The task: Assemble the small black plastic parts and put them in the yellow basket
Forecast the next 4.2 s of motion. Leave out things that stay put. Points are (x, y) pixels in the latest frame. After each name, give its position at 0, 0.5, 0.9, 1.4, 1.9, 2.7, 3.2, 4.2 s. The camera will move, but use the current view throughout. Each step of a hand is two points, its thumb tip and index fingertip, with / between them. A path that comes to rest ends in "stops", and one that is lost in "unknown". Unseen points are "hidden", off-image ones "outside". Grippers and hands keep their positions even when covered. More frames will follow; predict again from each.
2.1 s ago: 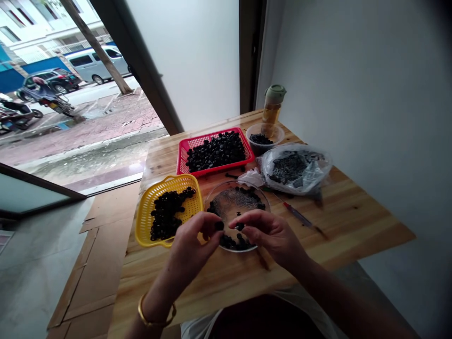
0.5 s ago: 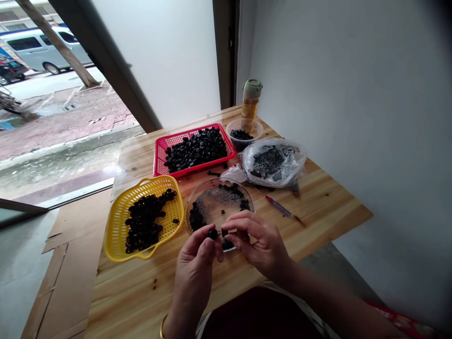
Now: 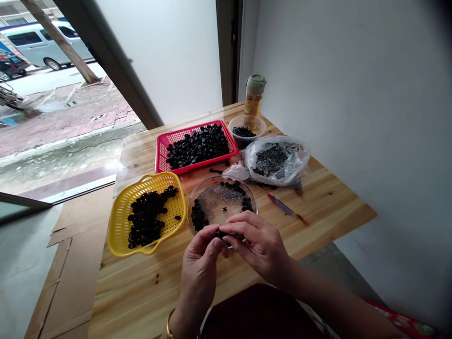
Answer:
black plastic ring housing: (219, 234) (216, 238) (216, 240) (220, 246) (225, 256) hidden hidden hidden
left hand: (219, 240)/(218, 229) (217, 242)/(216, 233) (216, 244)/(216, 237) (220, 251)/(220, 243) (225, 262)/(228, 252) (198, 228)/(204, 220) (215, 216)/(219, 217) (211, 217)/(214, 218)
right hand: (228, 236)/(217, 232) (225, 241)/(213, 237) (225, 243)/(213, 240) (223, 255)/(222, 238) (228, 265)/(228, 254) (203, 152)/(201, 148) (224, 205)/(222, 202) (241, 196)/(237, 195)

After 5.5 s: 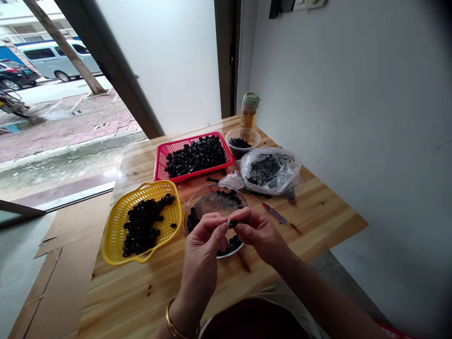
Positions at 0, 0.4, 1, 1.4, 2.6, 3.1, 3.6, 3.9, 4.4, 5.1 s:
small black plastic insert: (233, 223) (225, 228) (222, 232) (222, 236) (217, 233) (222, 230) (226, 229) (222, 231) (218, 236) hidden
black plastic ring housing: hidden hidden hidden hidden (211, 229) (216, 228) (216, 231) (214, 233) (215, 236) (211, 239)
left hand: (228, 223)/(227, 225) (219, 226)/(219, 229) (217, 234)/(218, 238) (203, 244)/(208, 233) (212, 230)/(215, 224) (215, 228)/(221, 218) (214, 235)/(216, 227) (212, 235)/(217, 229) (212, 239)/(216, 232) (209, 242)/(213, 235)
right hand: (234, 227)/(231, 222) (228, 233)/(225, 227) (223, 236)/(221, 232) (224, 239)/(221, 236) (220, 236)/(216, 233) (223, 234)/(219, 229) (228, 233)/(223, 230) (227, 234)/(219, 230) (224, 238)/(213, 234) (220, 242)/(209, 237)

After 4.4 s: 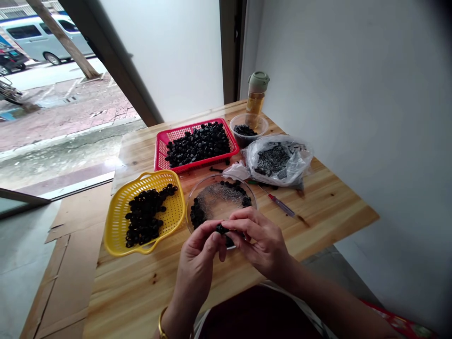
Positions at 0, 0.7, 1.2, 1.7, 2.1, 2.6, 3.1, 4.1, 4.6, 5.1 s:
black plastic ring housing: (220, 230) (217, 233) (215, 238) (226, 249) (223, 246) (225, 245) (226, 243) hidden hidden hidden
left hand: (217, 233)/(221, 225) (214, 235)/(218, 228) (215, 242)/(218, 233) (223, 252)/(229, 243) (219, 249)/(227, 241) (221, 249)/(227, 240) (224, 247)/(230, 234) (211, 231)/(218, 227) (222, 232)/(226, 232) (220, 214)/(223, 214)
right hand: (231, 231)/(220, 228) (227, 236)/(215, 231) (224, 241)/(210, 237) (231, 260)/(224, 246) (226, 254)/(225, 246) (226, 255)/(226, 247) (229, 249)/(227, 245) (232, 215)/(232, 215) (238, 210)/(238, 212) (249, 204)/(246, 200)

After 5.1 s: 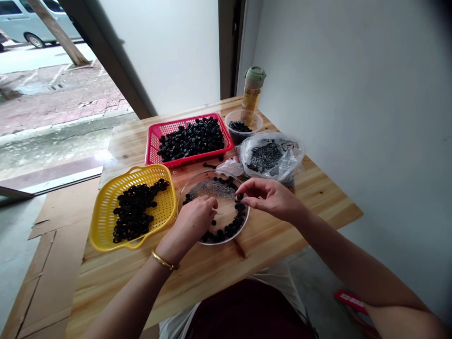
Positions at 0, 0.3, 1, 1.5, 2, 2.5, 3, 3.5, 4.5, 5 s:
small black plastic insert: (239, 197) (252, 191) (242, 207) (218, 208) (219, 202) (222, 209) (219, 215) (219, 213) (219, 224) (219, 225)
left hand: (212, 210)/(215, 210) (223, 197)/(227, 197) (212, 195)/(215, 198) (203, 200)/(201, 204) (205, 202)/(202, 205) (218, 210)/(210, 201) (210, 220)/(209, 206) (154, 207)/(157, 206) (207, 232)/(204, 225) (207, 233)/(208, 225)
right hand: (240, 201)/(237, 196) (252, 194)/(250, 188) (244, 209)/(246, 201) (215, 213)/(217, 206) (220, 204)/(218, 200) (223, 212)/(218, 206) (222, 217)/(217, 213) (218, 216)/(216, 212) (220, 226)/(216, 222) (224, 228)/(216, 226)

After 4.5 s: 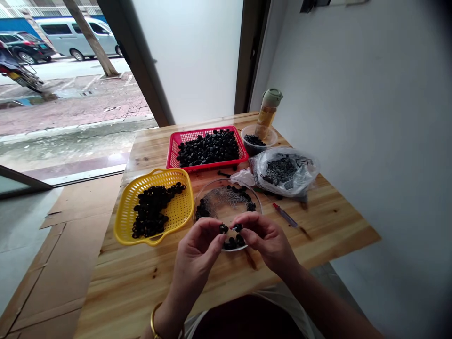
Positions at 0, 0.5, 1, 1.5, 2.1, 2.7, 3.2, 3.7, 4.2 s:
black plastic ring housing: (223, 229) (226, 230) (229, 236) (226, 240) (228, 246) (230, 253) (231, 261) (227, 261) (225, 262)
left hand: (226, 234)/(224, 227) (226, 235)/(225, 228) (227, 241)/(225, 233) (224, 245)/(224, 237) (224, 250)/(229, 243) (226, 257)/(229, 247) (228, 264)/(232, 256) (223, 265)/(226, 257) (222, 265)/(227, 258)
right hand: (239, 230)/(234, 226) (242, 232)/(236, 229) (237, 238)/(229, 235) (235, 243)/(225, 241) (230, 255)/(227, 239) (231, 268)/(238, 255) (234, 274)/(237, 254) (229, 267)/(235, 259) (226, 269)/(232, 262)

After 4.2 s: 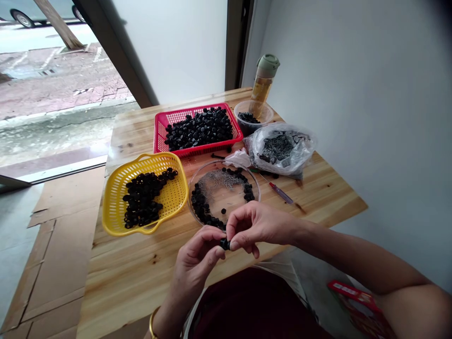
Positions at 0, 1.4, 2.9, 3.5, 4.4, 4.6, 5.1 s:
small black plastic insert: hidden hidden hidden hidden (251, 196) (249, 201) (244, 206)
left hand: (222, 247)/(226, 240) (221, 240)/(225, 234) (215, 211)/(222, 207) (227, 192)/(229, 194) (242, 199)/(240, 192) (242, 204)/(238, 195) (235, 207)/(232, 199)
right hand: (226, 251)/(231, 243) (226, 245)/(221, 241) (244, 191)/(243, 193) (241, 179)/(238, 181) (255, 199)/(247, 194) (252, 204)/(245, 198) (246, 210)/(242, 202)

